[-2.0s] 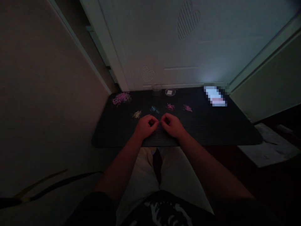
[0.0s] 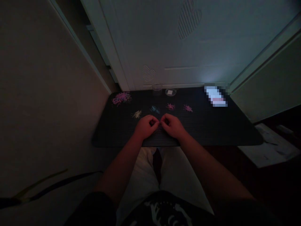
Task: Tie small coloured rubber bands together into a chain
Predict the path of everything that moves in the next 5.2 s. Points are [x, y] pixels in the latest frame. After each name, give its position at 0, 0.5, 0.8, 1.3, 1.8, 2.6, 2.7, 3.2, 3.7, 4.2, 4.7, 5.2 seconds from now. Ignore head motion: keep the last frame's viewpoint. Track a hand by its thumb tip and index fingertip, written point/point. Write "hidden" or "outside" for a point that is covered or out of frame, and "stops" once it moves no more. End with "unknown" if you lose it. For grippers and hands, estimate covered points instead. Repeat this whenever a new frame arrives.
purple rubber band: [160, 122] [160, 122] [159, 122] [160, 122] [160, 122] [160, 122] [159, 122] [159, 121] [159, 120] [160, 120] [172, 112] [189, 108]
left hand: [158, 123]/[158, 124] [158, 123]/[158, 124] [158, 123]/[158, 124] [158, 123]/[158, 124] [158, 123]/[158, 124] [158, 123]/[158, 124] [158, 123]/[157, 124] [157, 122]/[157, 123] [157, 122]/[157, 123] [157, 122]/[157, 123] [156, 120]/[156, 120] [151, 117]/[152, 118]
right hand: [162, 123]/[162, 124] [162, 123]/[162, 124] [162, 123]/[162, 124] [162, 123]/[162, 124] [162, 124]/[161, 124] [162, 123]/[162, 123] [162, 123]/[161, 124] [162, 122]/[162, 123] [162, 122]/[161, 121] [162, 121]/[162, 121] [176, 114]/[174, 114] [192, 108]/[190, 108]

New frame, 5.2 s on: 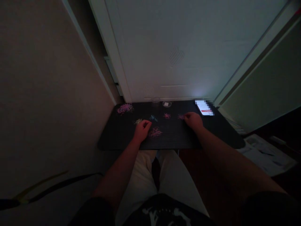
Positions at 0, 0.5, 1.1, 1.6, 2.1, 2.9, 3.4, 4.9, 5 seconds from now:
left hand: [150, 124]/[151, 125] [132, 128]/[132, 129] [126, 126]/[125, 125] [155, 135]/[152, 133] [154, 104]/[159, 106] [156, 130]/[157, 128] [155, 126]/[155, 125] stops
right hand: [185, 117]/[183, 117] [175, 121]/[175, 122] [167, 125]/[167, 125] [161, 133]/[161, 133] [161, 132]/[162, 133] [159, 132]/[158, 132] [159, 126]/[158, 127] stops

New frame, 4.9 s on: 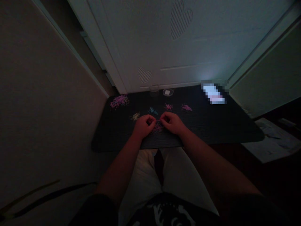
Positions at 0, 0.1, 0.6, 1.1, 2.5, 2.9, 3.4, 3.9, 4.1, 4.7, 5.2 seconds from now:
pink rubber band: [159, 120] [159, 120] [160, 121] [161, 119] [159, 120] [158, 120] [159, 119] [165, 112] [168, 111] [170, 108] [168, 108]
left hand: [155, 122]/[155, 121] [155, 122]/[155, 122] [155, 124]/[155, 124] [155, 123]/[155, 125] [157, 124]/[156, 122] [157, 124]/[156, 123] [156, 124]/[155, 123] [155, 122]/[155, 122] [160, 126]/[159, 117] [158, 127]/[160, 121] [152, 120]/[157, 119]
right hand: [161, 121]/[161, 122] [162, 120]/[161, 121] [161, 119]/[161, 121] [164, 116]/[164, 118] [160, 121]/[160, 122] [160, 121]/[159, 122] [162, 119]/[161, 120] [168, 113]/[168, 114] [171, 111]/[171, 112] [173, 109]/[172, 110] [173, 110]/[168, 110]

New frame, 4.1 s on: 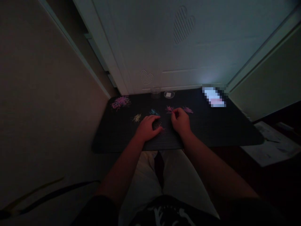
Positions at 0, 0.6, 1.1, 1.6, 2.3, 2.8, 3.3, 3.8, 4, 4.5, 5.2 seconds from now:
left hand: [161, 128]/[161, 118] [160, 128]/[161, 123] [154, 122]/[159, 120] [151, 124]/[156, 120] [155, 125]/[158, 123] [156, 125]/[159, 124] [159, 128]/[160, 127] [160, 128]/[160, 127] [161, 127]/[161, 124] stops
right hand: [173, 113]/[172, 114] [175, 111]/[173, 112] [174, 112]/[170, 112] [165, 126]/[163, 124] [162, 130]/[160, 129] [163, 128]/[162, 129] [163, 125]/[163, 126] stops

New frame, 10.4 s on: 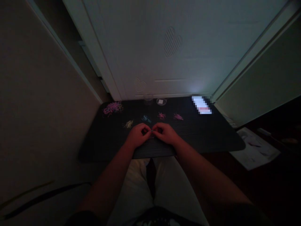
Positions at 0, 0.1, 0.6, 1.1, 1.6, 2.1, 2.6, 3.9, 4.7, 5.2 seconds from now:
right hand: [154, 133]/[153, 132] [154, 133]/[153, 132] [154, 133]/[154, 134] [154, 133]/[154, 133] [156, 132]/[155, 132] [154, 132]/[153, 130] [154, 132]/[154, 132] [157, 128]/[157, 128] [162, 136]/[159, 136] [158, 140]/[156, 141]

